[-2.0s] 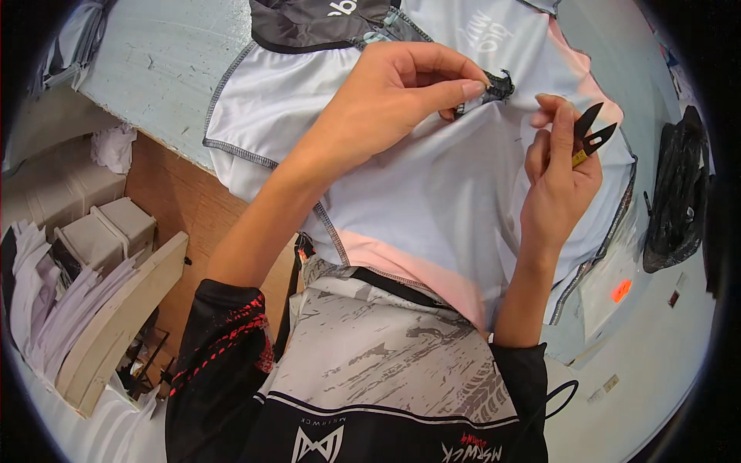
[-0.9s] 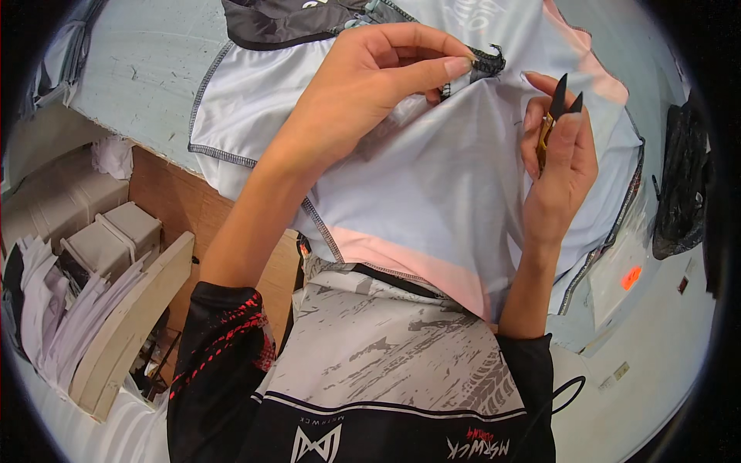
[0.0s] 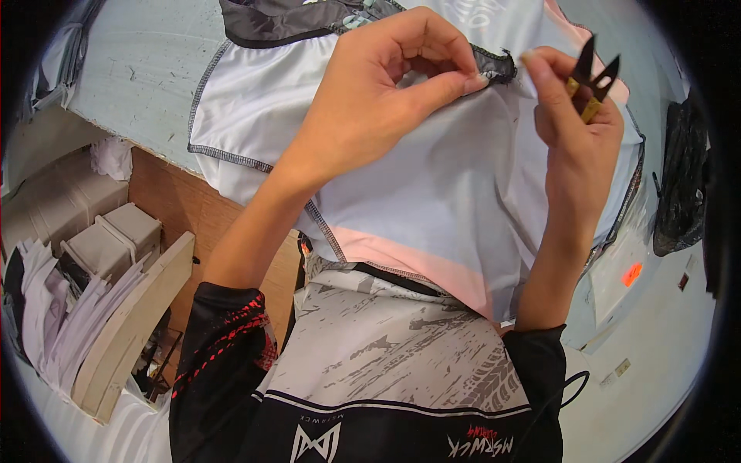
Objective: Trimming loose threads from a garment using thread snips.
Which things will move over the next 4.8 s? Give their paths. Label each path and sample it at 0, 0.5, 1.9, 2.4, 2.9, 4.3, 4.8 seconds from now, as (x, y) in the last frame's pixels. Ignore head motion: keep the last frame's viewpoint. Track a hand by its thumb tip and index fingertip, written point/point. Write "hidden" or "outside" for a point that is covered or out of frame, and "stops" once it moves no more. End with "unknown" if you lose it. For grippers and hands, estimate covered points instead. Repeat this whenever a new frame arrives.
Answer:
light grey polo shirt with dark collar and pink panels: (480, 133) (484, 136) (485, 136) (483, 137) (483, 142) (519, 147) (529, 136)
yellow thread snips with black blades: (588, 84) (577, 94) (533, 145) (526, 152) (528, 153) (549, 99) (545, 109)
left hand: (475, 97)/(481, 84) (480, 101)/(486, 85) (453, 88)/(466, 89) (456, 95)/(474, 99) (456, 95)/(476, 100) (458, 132)/(479, 125) (494, 90)/(506, 69)
right hand: (525, 65)/(522, 53) (517, 82)/(517, 67) (495, 144)/(528, 97) (485, 143)/(529, 104) (494, 141)/(530, 103) (520, 86)/(516, 84) (524, 99)/(515, 95)

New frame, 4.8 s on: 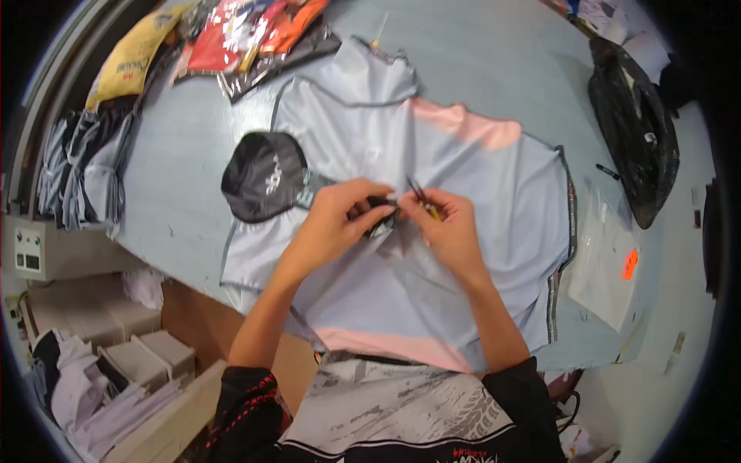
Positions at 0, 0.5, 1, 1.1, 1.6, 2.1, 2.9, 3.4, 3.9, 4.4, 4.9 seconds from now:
light grey polo shirt with dark collar and pink panels: (419, 226) (415, 227) (405, 234) (409, 232) (404, 230) (405, 214) (412, 244) (420, 249) (402, 249) (402, 241) (407, 242)
yellow thread snips with black blades: (425, 200) (426, 205) (431, 201) (429, 199) (425, 200) (420, 211) (441, 261) (455, 260) (446, 151) (430, 151) (429, 145)
left hand: (383, 209)/(386, 191) (383, 202)/(383, 197) (368, 197)/(364, 188) (312, 174)/(304, 170) (293, 156)/(274, 161) (258, 150)/(247, 164) (400, 90)/(383, 73) (359, 103)/(357, 112) (346, 112)/(358, 124) (376, 139)/(388, 128) (387, 160)/(408, 134)
right hand: (405, 204)/(402, 203) (407, 203)/(405, 196) (411, 199)/(411, 200) (412, 197)/(411, 198) (409, 196)/(409, 197) (407, 206)/(408, 206) (427, 256)/(417, 254) (441, 254)/(429, 259) (426, 152)/(423, 153) (410, 142)/(411, 134) (405, 144)/(409, 136)

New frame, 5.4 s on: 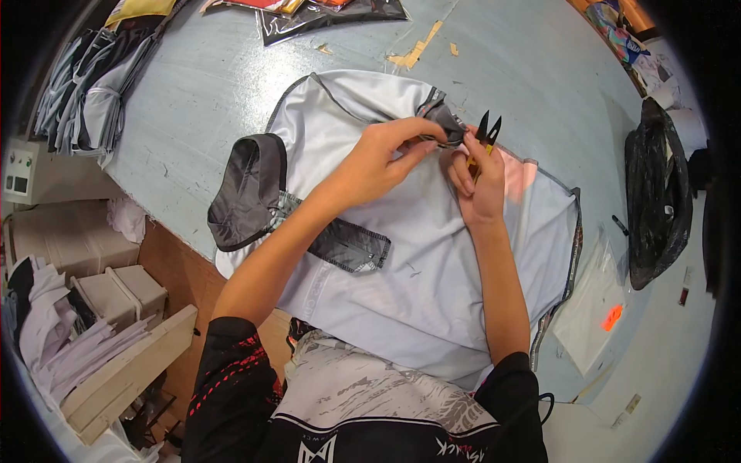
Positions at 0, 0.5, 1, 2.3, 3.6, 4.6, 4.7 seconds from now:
light grey polo shirt with dark collar and pink panels: (417, 247) (415, 245) (409, 242) (406, 238) (430, 252) (449, 244) (519, 183)
yellow thread snips with black blades: (483, 142) (479, 141) (484, 144) (486, 150) (603, 210) (684, 236) hidden
left hand: (428, 151)/(440, 133) (434, 166)/(438, 120) (438, 158)/(443, 130) (430, 158)/(442, 138) (427, 148)/(422, 139) (379, 24)/(370, 16) unknown
right hand: (470, 137)/(458, 128) (469, 138)/(457, 142) (468, 141)/(456, 136) (467, 140)/(456, 140) (598, 203)/(599, 204) (679, 227)/(675, 217) unknown

